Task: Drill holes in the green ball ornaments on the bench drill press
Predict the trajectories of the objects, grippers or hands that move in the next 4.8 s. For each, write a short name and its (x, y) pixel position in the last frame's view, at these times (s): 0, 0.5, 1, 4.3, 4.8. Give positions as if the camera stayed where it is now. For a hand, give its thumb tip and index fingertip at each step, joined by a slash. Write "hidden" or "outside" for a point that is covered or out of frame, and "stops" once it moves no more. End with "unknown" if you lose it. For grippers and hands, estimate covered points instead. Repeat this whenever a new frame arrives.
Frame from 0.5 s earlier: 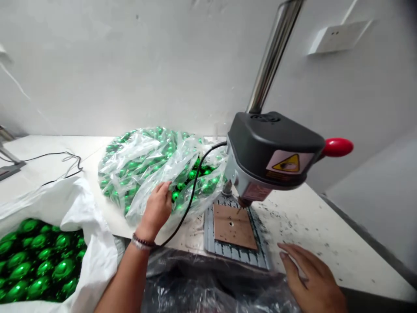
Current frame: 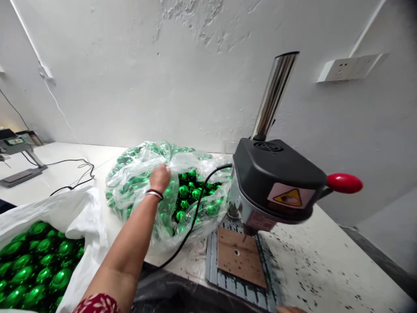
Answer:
clear plastic bag of green ornaments: (166, 190) (158, 201) (159, 202) (152, 197) (150, 197)
left hand: (168, 170)/(168, 170) (126, 175)/(124, 176) (157, 189)/(149, 175) (199, 222)/(208, 208) (183, 256)/(192, 246)

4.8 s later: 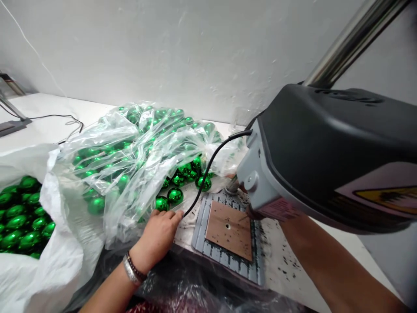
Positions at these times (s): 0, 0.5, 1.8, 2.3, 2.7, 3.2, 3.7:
green ball ornament: hidden hidden (234, 269) (215, 226) (222, 212) (227, 214) (229, 220)
left hand: (173, 224)/(182, 215) (149, 176)/(141, 157) (226, 295)/(228, 253) (226, 240)/(220, 224) (231, 221)/(223, 209) (235, 225)/(227, 208) (233, 232)/(229, 208)

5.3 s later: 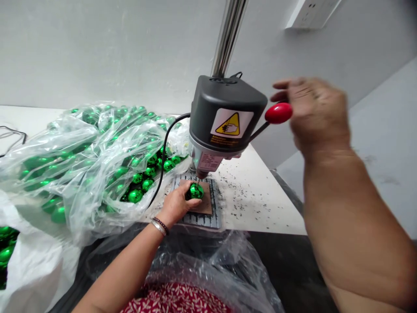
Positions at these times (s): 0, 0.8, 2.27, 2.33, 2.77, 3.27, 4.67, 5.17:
large clear plastic liner bag: (195, 261) (195, 261) (195, 261) (195, 261) (195, 261) (195, 261) (182, 270) (181, 261)
drill press lever with red knob: (279, 113) (285, 147) (264, 199) (257, 205) (286, 109) (269, 117) stops
green ball ornament: (195, 191) (195, 191) (196, 192) (196, 193) (193, 193) (180, 220) (182, 243) (182, 243)
left hand: (198, 201)/(195, 184) (199, 201)/(195, 184) (199, 201)/(194, 185) (199, 201)/(195, 185) (197, 203)/(195, 187) (181, 238)/(180, 211) (135, 293)/(148, 293) (158, 229)/(158, 222)
right hand: (292, 78)/(267, 90) (279, 128)/(276, 151) (250, 193)/(249, 193) (249, 194)/(248, 194) (278, 94)/(276, 115) (267, 170)/(266, 161) (192, 250)/(195, 243) (202, 275)/(207, 266)

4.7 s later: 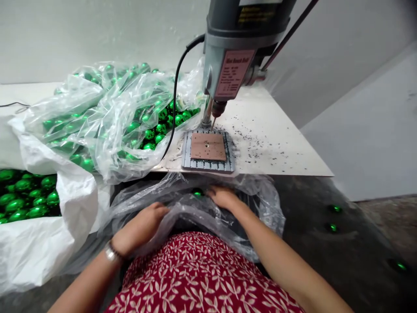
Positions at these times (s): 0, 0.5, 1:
left hand: (161, 220)/(172, 222) (174, 183)/(174, 178) (181, 226)/(182, 225)
right hand: (206, 197)/(209, 193) (216, 216)/(220, 211) (200, 232)/(202, 228)

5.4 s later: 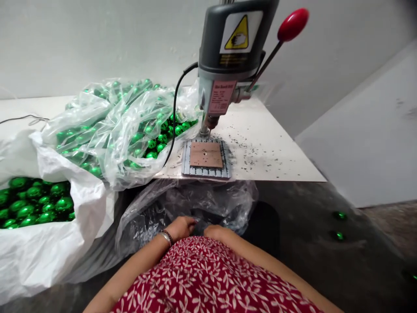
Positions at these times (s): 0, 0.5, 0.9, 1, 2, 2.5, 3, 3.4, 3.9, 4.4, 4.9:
large clear plastic liner bag: (189, 213) (189, 210) (192, 208) (200, 200) stops
green ball ornament: hidden hidden hidden hidden (192, 157) (202, 166) (198, 149) (204, 150) (206, 147) stops
left hand: (193, 227)/(197, 225) (178, 203)/(179, 198) (176, 218)/(179, 209) (189, 221)/(195, 210) (190, 152)/(193, 149) (201, 160)/(203, 160) (203, 154)/(197, 144) (206, 157)/(206, 142) (212, 153)/(207, 141) stops
right hand: (199, 237)/(202, 232) (212, 202)/(216, 198) (210, 223)/(213, 218) (207, 225)/(210, 220) (207, 187)/(200, 192) (207, 169)/(205, 158) (235, 166)/(226, 171) (232, 158)/(224, 161) (214, 149)/(209, 141) (214, 150)/(211, 144) (211, 149)/(204, 142)

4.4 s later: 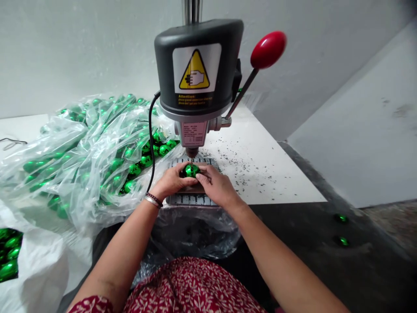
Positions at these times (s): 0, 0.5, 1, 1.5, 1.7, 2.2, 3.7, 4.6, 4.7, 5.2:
drill press lever with red knob: (268, 50) (268, 50) (268, 50) (262, 54) (260, 55) (278, 104) (266, 150) (286, 62) stops
green ball ornament: (191, 171) (188, 173) (187, 172) (186, 173) (184, 172) (185, 173) (180, 176) (159, 213) (142, 242) (142, 242)
green ball ornament: hidden hidden hidden hidden hidden hidden hidden (124, 188) (124, 188) (130, 178)
left hand: (197, 180)/(195, 165) (197, 180)/(194, 163) (197, 181)/(194, 164) (196, 181)/(194, 165) (196, 181)/(194, 165) (196, 182)/(195, 166) (196, 182)/(193, 165) (180, 196)/(179, 175) (158, 174)/(161, 164) (135, 185)/(136, 172)
right hand: (198, 175)/(196, 166) (196, 175)/(188, 164) (216, 152)/(212, 145) unknown

